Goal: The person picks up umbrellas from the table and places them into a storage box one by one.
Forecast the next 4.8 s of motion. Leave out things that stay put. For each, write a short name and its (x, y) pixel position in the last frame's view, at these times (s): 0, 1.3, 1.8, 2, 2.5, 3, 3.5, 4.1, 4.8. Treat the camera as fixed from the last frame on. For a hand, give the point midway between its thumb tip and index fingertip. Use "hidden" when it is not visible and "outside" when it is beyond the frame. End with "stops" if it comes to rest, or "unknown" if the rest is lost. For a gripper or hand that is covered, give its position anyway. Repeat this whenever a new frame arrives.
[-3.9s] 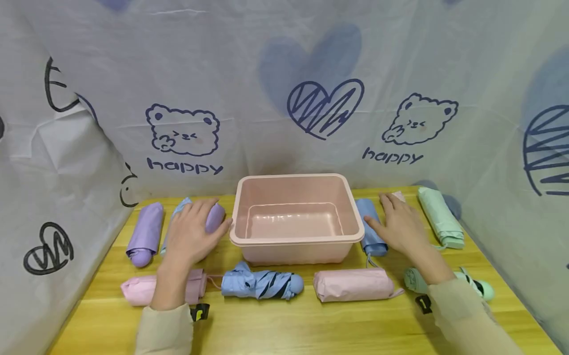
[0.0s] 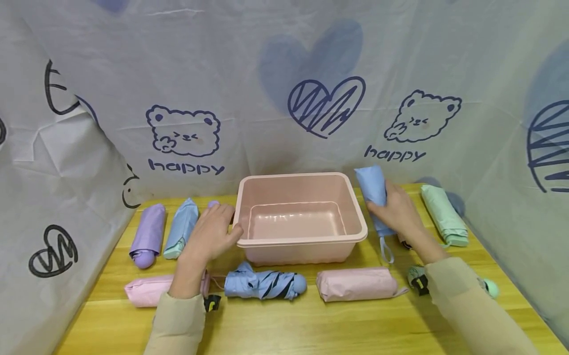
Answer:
blue folded umbrella in sleeve: (377, 199) (332, 178) (308, 183) (299, 188) (289, 198) (282, 209) (282, 215) (281, 218) (282, 220)
right hand: (370, 190) (325, 178) (301, 184) (292, 188) (276, 198) (276, 208) (277, 214) stops

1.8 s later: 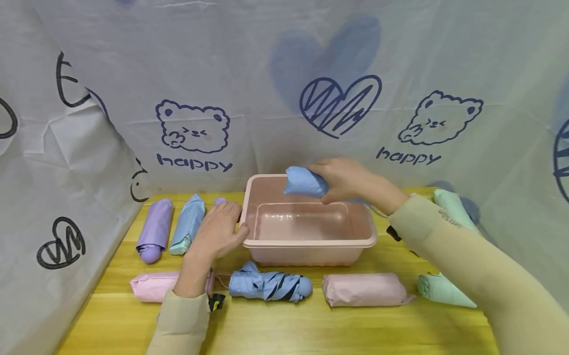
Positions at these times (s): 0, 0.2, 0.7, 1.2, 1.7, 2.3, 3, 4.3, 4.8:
blue folded umbrella in sleeve: (317, 184) (308, 189) (297, 198) (290, 209) (289, 215) (288, 218) stops
right hand: (310, 185) (300, 188) (283, 198) (284, 207) (284, 214) (280, 214) (283, 217) (283, 191) (290, 177)

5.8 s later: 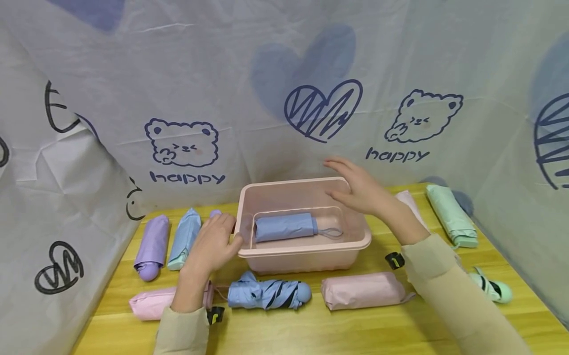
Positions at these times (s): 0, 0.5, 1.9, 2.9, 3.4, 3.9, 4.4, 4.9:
pale pink folded umbrella: (410, 208) (410, 208) (410, 208) (412, 222) (413, 222) (406, 215) (402, 206) (395, 196)
right hand: (321, 177) (344, 183) (389, 192) (399, 212) (399, 208) (393, 197) (391, 188) (383, 177)

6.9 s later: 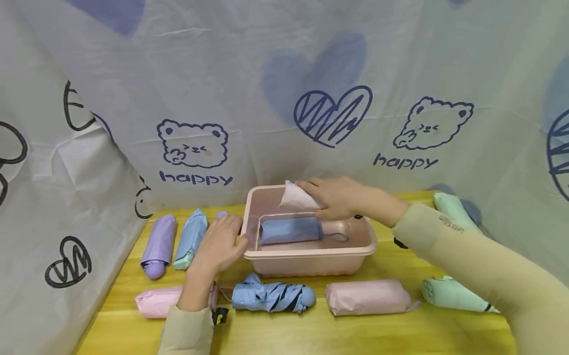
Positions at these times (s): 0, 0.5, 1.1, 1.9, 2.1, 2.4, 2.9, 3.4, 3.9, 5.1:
pale pink folded umbrella: (317, 200) (300, 212) (294, 229) (289, 243) stops
right hand: (301, 198) (287, 209) (281, 223) (278, 241) (279, 240) (284, 240) (284, 241) (284, 241) (285, 230) (308, 215)

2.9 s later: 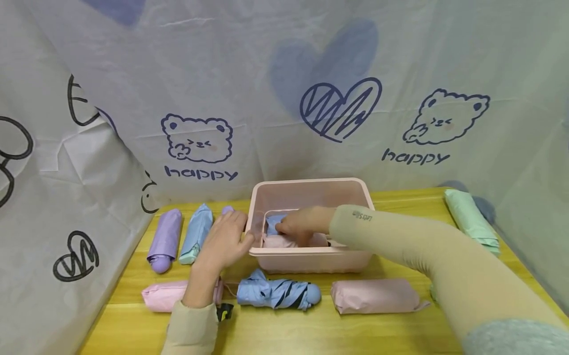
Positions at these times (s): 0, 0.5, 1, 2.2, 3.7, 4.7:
right hand: (289, 237) (289, 237) (290, 227) (314, 211) (386, 196) (450, 204)

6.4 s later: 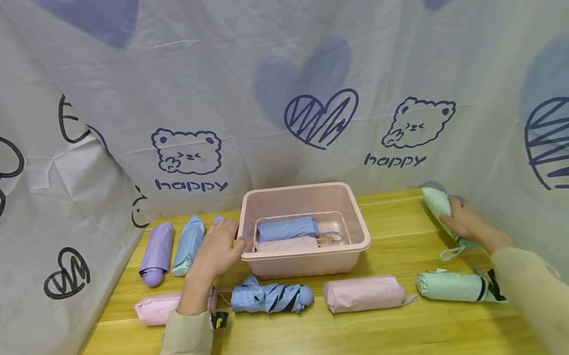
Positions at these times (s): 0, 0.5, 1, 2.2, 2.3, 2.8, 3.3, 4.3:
mint green folded umbrella: (449, 217) (438, 213) (423, 201) (377, 187) (372, 187) (346, 190) (323, 201) (287, 235)
right hand: (437, 203) (428, 200) (411, 193) (371, 183) (366, 183) (340, 187) (317, 200) (280, 233)

